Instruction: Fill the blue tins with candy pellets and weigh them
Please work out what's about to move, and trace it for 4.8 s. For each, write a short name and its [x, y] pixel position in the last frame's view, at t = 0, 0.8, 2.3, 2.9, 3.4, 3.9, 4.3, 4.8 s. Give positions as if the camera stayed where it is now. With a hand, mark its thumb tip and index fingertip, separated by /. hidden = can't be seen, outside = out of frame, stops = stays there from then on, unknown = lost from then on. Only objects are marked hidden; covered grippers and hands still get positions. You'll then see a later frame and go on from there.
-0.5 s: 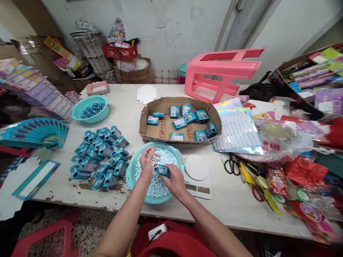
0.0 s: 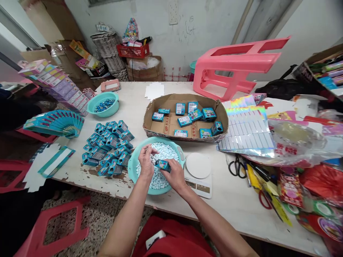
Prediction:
blue candy tin: [162, 165] [162, 163] [161, 164] [161, 163] [161, 166] [160, 163] [164, 162] [205, 164]
left hand: [151, 147]/[151, 145] [152, 142]/[153, 149] [151, 142]/[151, 143] [151, 140]/[151, 143] [148, 138]/[148, 145] [149, 138]/[149, 146] [156, 148]/[155, 152] [181, 132]/[182, 128]
right hand: [162, 169]/[163, 161] [157, 165]/[160, 158] [158, 166]/[161, 159] [158, 166]/[160, 159] [156, 167]/[159, 159] [157, 165]/[161, 159] [161, 165]/[167, 158] [205, 165]/[211, 162]

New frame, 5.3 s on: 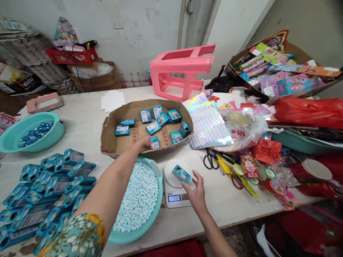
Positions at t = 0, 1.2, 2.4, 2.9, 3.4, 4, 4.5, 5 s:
blue candy tin: hidden [160, 220] [126, 196] [121, 195] [125, 196] [121, 201] [120, 205] [125, 204]
right hand: [186, 181]/[193, 171] [162, 216]/[164, 206] [129, 199]/[129, 186] [127, 197]/[124, 182] [122, 200]/[126, 190] [120, 203]/[123, 193] [118, 207]/[122, 195] [123, 207]/[127, 195]

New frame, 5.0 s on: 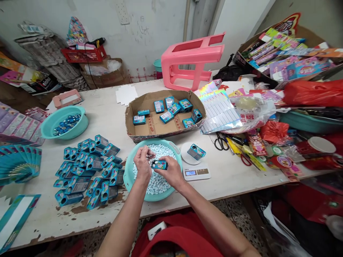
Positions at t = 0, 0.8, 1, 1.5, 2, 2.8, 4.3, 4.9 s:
blue candy tin: [159, 165] [168, 166] [169, 166] [167, 164] [158, 168] [159, 166] [193, 191] [189, 190]
left hand: [149, 147]/[151, 152] [150, 149]/[150, 151] [160, 157]/[158, 155] [151, 156]/[152, 158] [144, 150]/[145, 152] [150, 147]/[150, 149] [163, 160]/[160, 162] [151, 152]/[150, 156]
right hand: [155, 169]/[158, 161] [163, 170]/[167, 160] [165, 169]/[169, 160] [164, 166]/[167, 159] [156, 171]/[157, 163] [156, 168]/[158, 160] [193, 194]/[195, 187] [197, 159]/[205, 150]

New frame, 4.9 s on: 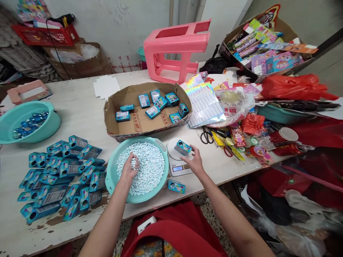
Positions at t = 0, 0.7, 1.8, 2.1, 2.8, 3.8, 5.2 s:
blue candy tin: [183, 148] [158, 161] [147, 165] [176, 156] [211, 167] stops
blue candy tin: [153, 111] [153, 111] [153, 111] [153, 111] [155, 109] [205, 154] [163, 159]
left hand: [135, 153]/[135, 157] [130, 145]/[131, 153] [123, 148]/[125, 159] [132, 156]/[128, 155] [156, 116]/[152, 109] [165, 153]/[164, 149] [145, 149]/[149, 152]
right hand: [183, 157]/[191, 146] [157, 165]/[159, 157] [146, 171]/[147, 162] [174, 158]/[178, 152] [204, 152]/[207, 147] [207, 157]/[209, 154] [164, 165]/[166, 156]

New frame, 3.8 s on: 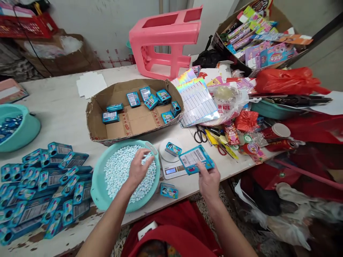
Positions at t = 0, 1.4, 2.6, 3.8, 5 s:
blue candy tin: [196, 159] [150, 168] [172, 151] [149, 161] [142, 161]
left hand: [153, 160]/[152, 156] [132, 157]/[136, 159] [132, 158]/[132, 159] [131, 152]/[140, 152] [126, 173]/[124, 157]
right hand: [198, 163]/[201, 158] [151, 175]/[154, 164] [182, 158]/[188, 149] [149, 163]/[150, 156] [136, 168]/[141, 158]

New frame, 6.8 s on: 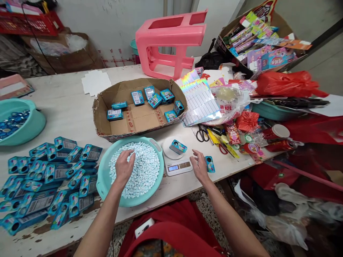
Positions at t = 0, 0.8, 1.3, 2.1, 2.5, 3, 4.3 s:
blue candy tin: [209, 164] [209, 164] [209, 164] [173, 162] [156, 164] [137, 175] [132, 176]
blue candy tin: [178, 147] [172, 148] [85, 157] [92, 164] stops
left hand: [134, 154]/[135, 152] [141, 165]/[136, 153] [89, 162]/[73, 156] [140, 154]/[136, 149] [139, 165]/[137, 166] [112, 163]/[116, 163] [104, 164]/[111, 167]
right hand: [192, 157]/[192, 150] [171, 153]/[173, 147] [199, 156]/[215, 149] [170, 163]/[176, 154] [152, 167]/[157, 157] [133, 180]/[134, 171] [124, 183]/[127, 172]

